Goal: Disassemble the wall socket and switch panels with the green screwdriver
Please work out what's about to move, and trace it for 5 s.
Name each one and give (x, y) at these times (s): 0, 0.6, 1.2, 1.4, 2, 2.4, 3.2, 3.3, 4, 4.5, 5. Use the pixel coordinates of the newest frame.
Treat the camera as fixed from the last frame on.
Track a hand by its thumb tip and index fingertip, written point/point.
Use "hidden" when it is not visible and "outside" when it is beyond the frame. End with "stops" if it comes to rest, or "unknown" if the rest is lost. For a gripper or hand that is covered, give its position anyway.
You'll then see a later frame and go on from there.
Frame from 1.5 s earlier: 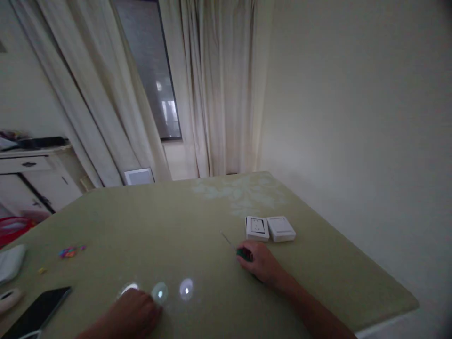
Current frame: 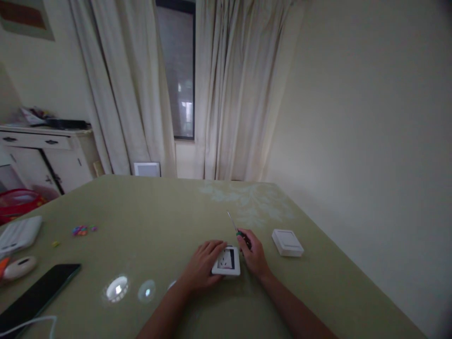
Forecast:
green screwdriver: (239, 234) (239, 233) (299, 218) (316, 225) (255, 234) (242, 236) (247, 234) (246, 234) (248, 225) (228, 234) (215, 244)
white socket cover frame: (226, 261) (189, 235) (189, 229) stops
white switch cover frame: (288, 241) (288, 241) (288, 241) (288, 241) (247, 248) (230, 249) (213, 226) (214, 224) (219, 226) stops
black and white socket panel: (226, 260) (223, 259) (223, 259) (222, 259) (234, 282) (234, 285) (234, 285) (234, 285) (224, 292) (200, 288) (198, 284)
white socket back box: (226, 273) (223, 277) (223, 277) (223, 277) (234, 302) (235, 307) (235, 307) (235, 307) hidden hidden hidden
switch panel with back box: (287, 243) (287, 243) (287, 243) (287, 243) (247, 250) (230, 250) (225, 253) stops
left hand: (223, 272)/(229, 246) (186, 238)/(193, 232) (192, 241)/(198, 234) (214, 254)/(217, 243) (226, 259)/(229, 252) (230, 264)/(227, 240) (215, 212)/(213, 212) (216, 212)/(214, 210) (225, 323)/(232, 279) (201, 313)/(211, 266) (199, 306)/(206, 262)
right hand: (238, 235)/(236, 230) (238, 233)/(235, 230) (292, 216)/(294, 214) (306, 220)/(308, 224) (249, 235)/(254, 241) (236, 239)/(240, 243) (242, 227)/(242, 236) (242, 228)/(243, 237) (247, 225)/(255, 219) (222, 217)/(231, 219) (208, 231)/(215, 237)

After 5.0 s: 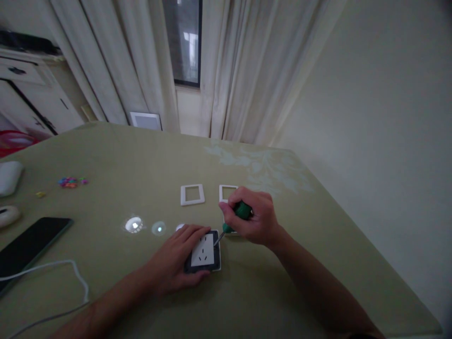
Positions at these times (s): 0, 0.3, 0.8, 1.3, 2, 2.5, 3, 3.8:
green screwdriver: (230, 224) (232, 227) (229, 225) (226, 229) (226, 236) (228, 228) (228, 238) (231, 225)
right hand: (220, 206)/(230, 215) (221, 209)/(231, 218) (221, 205)/(230, 215) (220, 223)/(224, 223) (219, 233)/(218, 230) (220, 219)/(227, 218) (223, 229)/(224, 228) (221, 215)/(230, 214)

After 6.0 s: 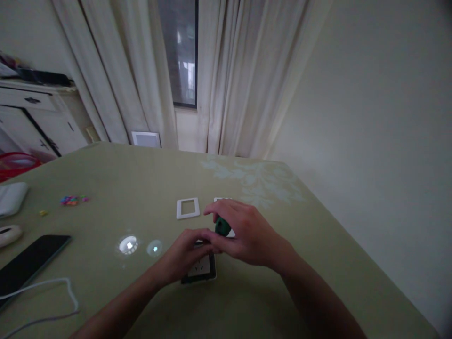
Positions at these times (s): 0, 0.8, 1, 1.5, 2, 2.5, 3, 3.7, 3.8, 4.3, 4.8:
green screwdriver: (221, 231) (219, 232) (216, 227) (216, 227) (199, 241) (199, 244) (200, 244) (206, 236) (206, 237) (209, 236) (209, 242)
black and white socket panel: (199, 266) (200, 266) (200, 267) (198, 261) (204, 266) (203, 266) (207, 260) (212, 263) stops
left hand: (219, 245)/(215, 252) (221, 249)/(214, 254) (220, 249)/(215, 251) (195, 241)/(198, 233) (199, 249)/(198, 250) (194, 255)/(200, 249) (201, 284)/(209, 249) (203, 284)/(214, 251) stops
right hand: (203, 236)/(203, 220) (202, 239)/(203, 219) (203, 236)/(204, 218) (205, 221)/(207, 207) (192, 233)/(191, 219) (196, 244)/(188, 224) (195, 245)/(194, 235) (200, 233)/(197, 222) (199, 237)/(197, 225) (203, 236)/(207, 230) (202, 238)/(205, 234)

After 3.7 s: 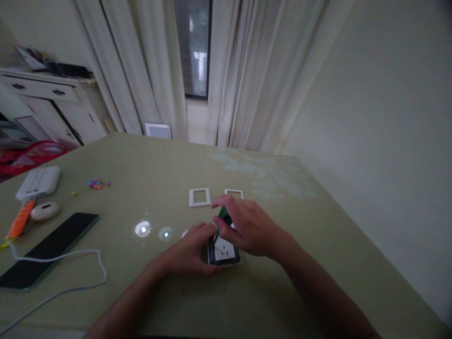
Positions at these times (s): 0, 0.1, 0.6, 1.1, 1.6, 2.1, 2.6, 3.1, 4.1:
left hand: (215, 267)/(225, 238) (216, 269)/(225, 239) (217, 270)/(225, 240) (216, 270)/(224, 240) (217, 269)/(226, 240) (215, 270)/(225, 239) (218, 268)/(227, 236) (221, 237)/(213, 244) (217, 235)/(215, 244)
right hand: (215, 219)/(212, 209) (214, 223)/(212, 211) (218, 221)/(221, 216) (217, 224)/(219, 220) (221, 229)/(218, 221) (219, 216)/(226, 215) (224, 230)/(214, 219) (209, 230)/(208, 210) (208, 230)/(209, 207)

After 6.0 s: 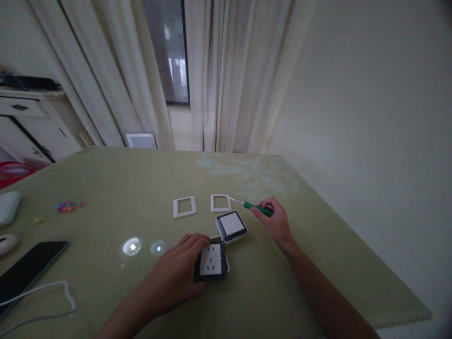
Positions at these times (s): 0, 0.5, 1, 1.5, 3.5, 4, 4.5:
green screwdriver: (251, 206) (255, 205) (246, 211) (248, 215) (229, 256) (229, 257) (242, 256)
black and white socket panel: (211, 260) (213, 258) (212, 243) (232, 226) (221, 239) (219, 240) (228, 235)
left hand: (198, 279)/(213, 248) (208, 280)/(216, 245) (210, 260)/(212, 226) (228, 239)/(232, 208) (218, 230)/(222, 218) (217, 229)/(221, 216) (220, 230)/(221, 226)
right hand: (251, 204)/(262, 207) (258, 203)/(264, 212) (249, 212)/(246, 205) (237, 222)/(237, 224) (222, 270)/(227, 223) (226, 268)/(224, 223) (233, 267)/(235, 218)

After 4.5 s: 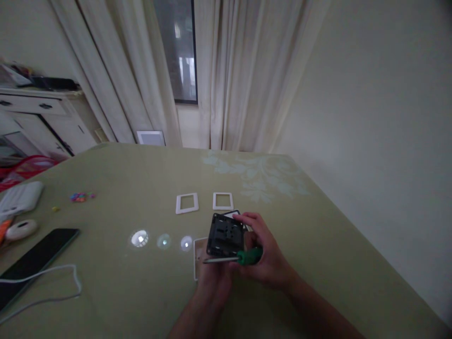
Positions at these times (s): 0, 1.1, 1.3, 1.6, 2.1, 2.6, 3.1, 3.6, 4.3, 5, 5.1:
green screwdriver: (239, 258) (241, 238) (243, 234) (239, 242) (250, 223) (251, 222) (252, 223) (253, 223) (256, 211) (253, 212) (239, 212)
black and white socket panel: (226, 235) (228, 226) (229, 224) (226, 235) (162, 215) (165, 204) (165, 201) stops
white socket back box: (201, 257) (201, 257) (201, 257) (201, 257) (201, 257) (201, 257) (201, 257) (201, 257) (162, 230) (156, 232) (156, 232)
switch panel with back box: (231, 216) (231, 216) (231, 216) (231, 216) (231, 216) (231, 216) (231, 216) (231, 216) (231, 216) (215, 239) (216, 240)
left hand: (219, 229)/(221, 226) (197, 194)/(193, 196) (192, 192)/(192, 193) (222, 238)/(227, 227) (160, 208)/(158, 212) (164, 206)/(159, 201) (161, 190)/(161, 189) (180, 209)/(182, 199) (160, 239)/(173, 220) (224, 253)/(229, 225) (223, 252)/(229, 224)
right hand: (230, 268)/(234, 218) (230, 253)/(231, 217) (231, 249)/(232, 216) (230, 259)/(226, 224) (239, 227)/(234, 225) (239, 223)/(237, 225) (240, 226)/(237, 227) (241, 225)/(238, 227) (256, 209)/(246, 207) (248, 197)/(256, 196) (233, 196)/(238, 196)

